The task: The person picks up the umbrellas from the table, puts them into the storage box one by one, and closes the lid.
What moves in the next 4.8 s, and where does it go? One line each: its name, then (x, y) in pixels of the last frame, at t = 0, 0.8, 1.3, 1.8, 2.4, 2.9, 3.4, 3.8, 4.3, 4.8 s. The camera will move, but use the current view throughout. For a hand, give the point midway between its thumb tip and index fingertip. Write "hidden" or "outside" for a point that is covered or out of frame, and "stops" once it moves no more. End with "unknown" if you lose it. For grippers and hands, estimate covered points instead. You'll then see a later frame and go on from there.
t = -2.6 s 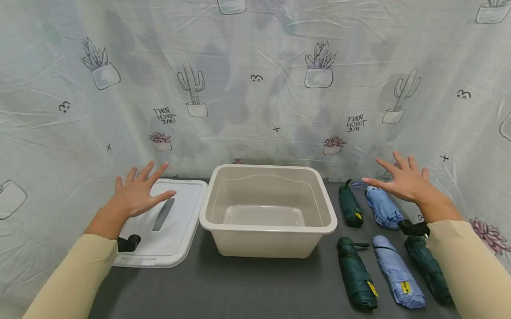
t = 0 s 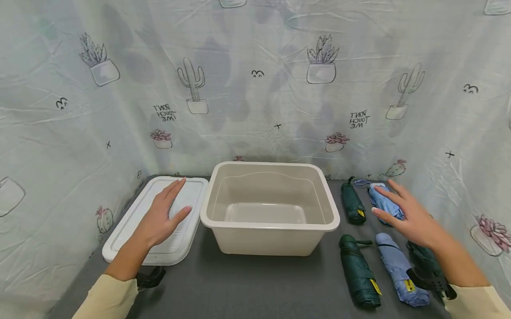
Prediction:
dark green folded umbrella: (430, 266) (430, 266) (430, 266) (430, 266) (430, 266) (436, 268) (436, 268) (433, 266) (427, 259) (424, 251)
left hand: (183, 196) (198, 190) (201, 191) stops
right hand: (376, 201) (399, 234) (409, 245) (411, 250) (415, 260) (418, 265) (419, 265) (415, 262) (412, 254) (411, 245)

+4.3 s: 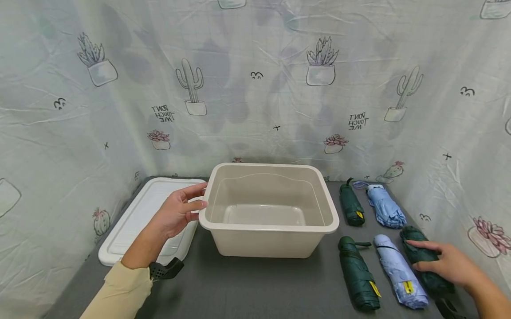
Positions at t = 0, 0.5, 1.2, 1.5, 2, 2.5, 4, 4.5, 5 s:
dark green folded umbrella: (426, 261) (423, 252) (412, 235) (403, 229) (388, 217) (367, 203) (291, 184) (268, 190) (252, 197)
right hand: (410, 255) (409, 246) (399, 231) (393, 223) (378, 209) (359, 195) (284, 173) (260, 180) (241, 188)

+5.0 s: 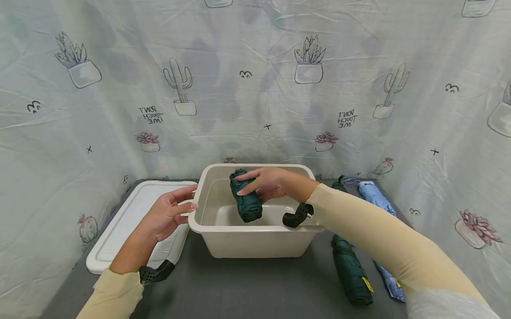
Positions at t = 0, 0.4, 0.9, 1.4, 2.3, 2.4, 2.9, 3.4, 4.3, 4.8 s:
dark green folded umbrella: (246, 196) (238, 201) (231, 213) (222, 219) stops
right hand: (234, 188) (225, 195) (217, 209) (219, 214) (233, 193) (238, 189) (274, 174) (306, 175) (343, 213) (361, 237)

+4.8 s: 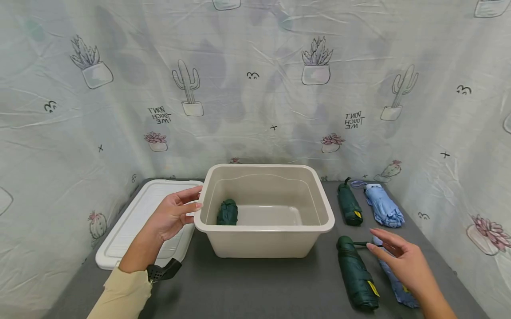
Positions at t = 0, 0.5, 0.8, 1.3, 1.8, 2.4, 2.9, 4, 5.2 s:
light blue folded umbrella: (396, 274) (396, 274) (396, 274) (396, 274) (399, 270) (398, 269) (399, 269) (393, 264) (372, 224)
right hand: (369, 238) (379, 256) (383, 262) (387, 269) (387, 269) (387, 270) (387, 270) (382, 263) (364, 222)

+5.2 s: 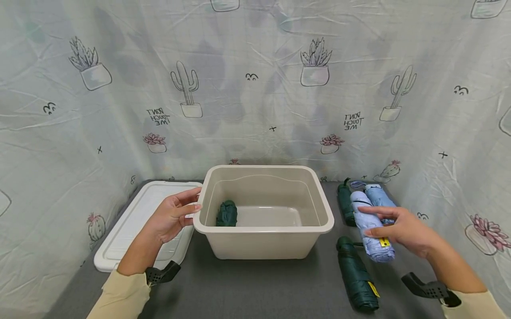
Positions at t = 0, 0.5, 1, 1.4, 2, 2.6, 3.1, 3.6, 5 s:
light blue folded umbrella: (372, 227) (360, 210) (345, 194) (324, 185) (293, 186) (269, 196) (259, 208) (245, 220) (250, 217)
right hand: (364, 223) (351, 205) (337, 188) (317, 177) (283, 180) (258, 191) (246, 204) (241, 214) (274, 181)

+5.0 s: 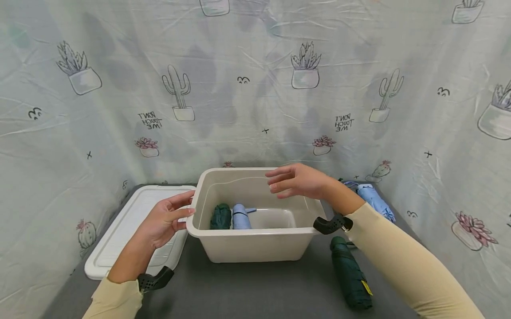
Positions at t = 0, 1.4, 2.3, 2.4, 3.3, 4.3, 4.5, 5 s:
right hand: (267, 183) (332, 206) (341, 247) (341, 252) (339, 260) stops

